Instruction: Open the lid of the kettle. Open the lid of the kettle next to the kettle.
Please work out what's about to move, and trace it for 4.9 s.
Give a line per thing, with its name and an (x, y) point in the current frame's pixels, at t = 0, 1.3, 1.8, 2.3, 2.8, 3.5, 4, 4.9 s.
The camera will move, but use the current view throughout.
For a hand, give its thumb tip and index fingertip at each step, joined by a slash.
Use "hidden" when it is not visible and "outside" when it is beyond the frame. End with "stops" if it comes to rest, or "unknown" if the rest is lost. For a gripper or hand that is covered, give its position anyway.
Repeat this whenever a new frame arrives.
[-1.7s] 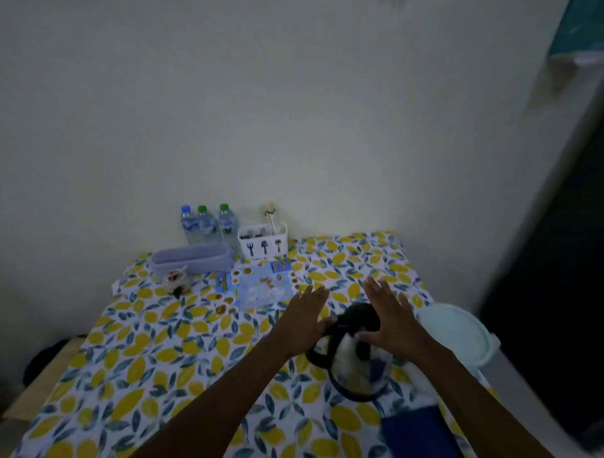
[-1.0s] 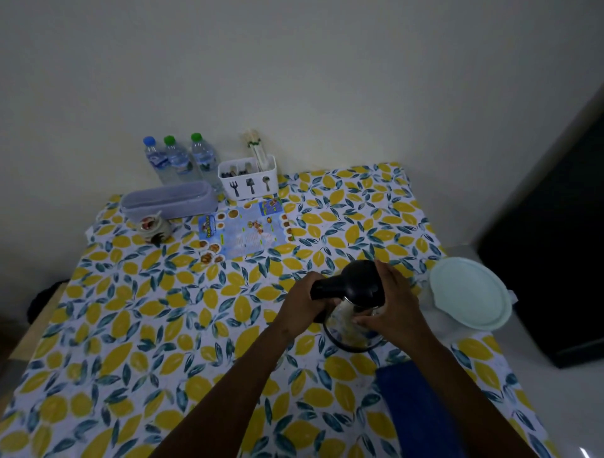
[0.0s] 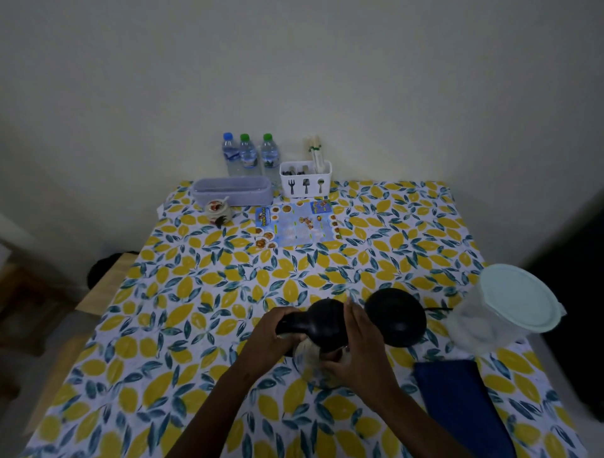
clear plastic pitcher with mint lid: (500, 310) (500, 310) (500, 310) (500, 310) (502, 309) (484, 319) (426, 311) (400, 294)
left hand: (310, 330)/(304, 312) (260, 319)/(267, 308) (300, 323)/(298, 293) (453, 356)/(456, 327) (543, 337)/(530, 295) (523, 345)/(515, 308) (473, 346)/(443, 287) (417, 324)/(365, 279)
right hand: (316, 360)/(347, 303) (320, 375)/(344, 323) (336, 370)/(356, 329) (484, 398)/(515, 374) (578, 325)/(575, 315) (540, 307)/(543, 312) (476, 283)/(507, 310) (395, 256)/(424, 260)

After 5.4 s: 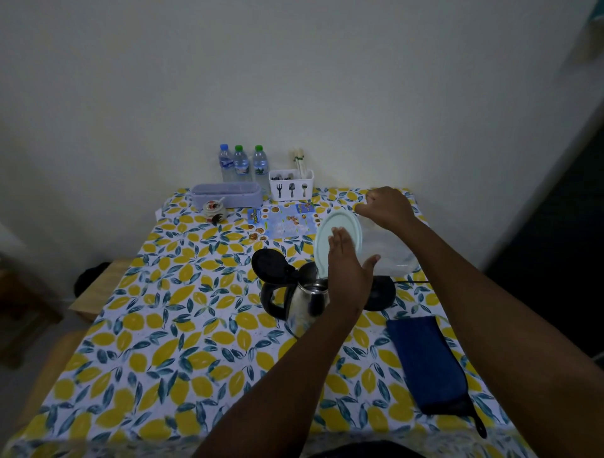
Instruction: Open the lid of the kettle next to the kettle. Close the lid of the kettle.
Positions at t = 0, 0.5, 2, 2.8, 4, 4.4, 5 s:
clear plastic pitcher with mint lid: (368, 247) (369, 247) (371, 247) (442, 269) (454, 268) stops
left hand: (378, 253)/(340, 230) (379, 253)/(340, 230) (381, 257)/(345, 229) (464, 283)/(455, 245) (452, 287)/(448, 261) (365, 293)/(360, 267) (279, 272)/(260, 245)
right hand: (359, 213)/(377, 210) (359, 211)/(376, 211) (367, 211)/(387, 215) (475, 252)/(482, 262) (481, 281)/(493, 266) (373, 319)/(399, 279) (326, 315)/(347, 275)

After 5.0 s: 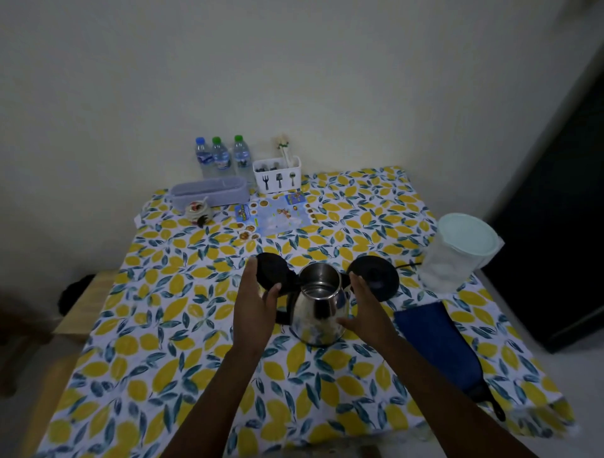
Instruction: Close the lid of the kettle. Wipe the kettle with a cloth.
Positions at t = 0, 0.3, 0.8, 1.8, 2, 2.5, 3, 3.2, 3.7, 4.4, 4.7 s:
blue cloth: (444, 349) (444, 349) (444, 349) (430, 338) (427, 332) (348, 271) (310, 279) (303, 279) (341, 282) (351, 297) (332, 314)
left hand: (280, 284)/(256, 256) (332, 284)/(329, 254) (335, 289)/(336, 266) (405, 352)/(399, 336) (400, 337)/(396, 322) (315, 291)/(297, 272) (298, 295)/(287, 281) (289, 294)/(283, 281) (317, 289)/(299, 267) (321, 288)/(308, 267) (317, 292)/(301, 267)
right hand: (334, 320)/(352, 274) (337, 316)/(348, 272) (345, 313)/(357, 276) (421, 357)/(428, 328) (426, 343)/(424, 318) (354, 270)/(347, 247) (323, 298)/(308, 285) (314, 275)/(300, 273) (345, 278)/(333, 267) (350, 289)/(338, 284) (314, 319)/(346, 300)

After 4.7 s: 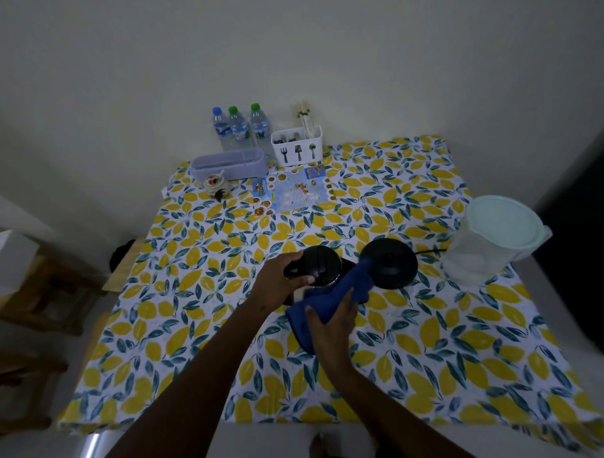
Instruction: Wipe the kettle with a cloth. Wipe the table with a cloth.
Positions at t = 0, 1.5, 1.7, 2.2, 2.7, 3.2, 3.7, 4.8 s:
steel electric kettle with black lid: (318, 280) (325, 287) (323, 273) (311, 251) stops
blue cloth: (328, 302) (380, 304) (382, 308) (367, 302) (334, 304) (324, 346) (334, 312) (351, 366)
left hand: (313, 279)/(299, 252) (301, 274)/(292, 267) (299, 261)/(289, 255) (289, 247)/(281, 241) (273, 284)/(260, 259) (288, 378)/(267, 329) (288, 385)/(267, 329) (290, 385)/(270, 333)
right hand: (308, 307)/(346, 289) (380, 316)/(384, 295) (380, 323)/(385, 298) (351, 317)/(359, 295) (328, 322)/(327, 303) (324, 372)/(312, 358) (326, 333)/(321, 317) (351, 387)/(345, 364)

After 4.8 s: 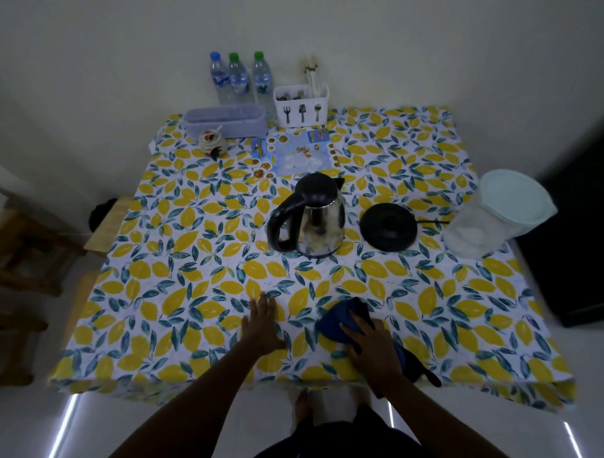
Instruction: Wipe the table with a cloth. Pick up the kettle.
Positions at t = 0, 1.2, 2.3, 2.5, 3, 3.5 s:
steel electric kettle with black lid: (318, 216) (318, 216) (319, 214) (342, 206) (397, 202) (394, 205)
blue cloth: (354, 329) (448, 293) stops
left hand: (292, 346)/(272, 296) (352, 305)/(345, 278) (307, 205)/(304, 199) (329, 195)/(325, 188) (389, 178)/(380, 176) (380, 186)/(375, 180)
right hand: (351, 348)/(345, 327) (398, 298)/(398, 276) (323, 215)/(329, 172) (344, 208)/(357, 163) (399, 199)/(424, 157) (394, 206)/(416, 168)

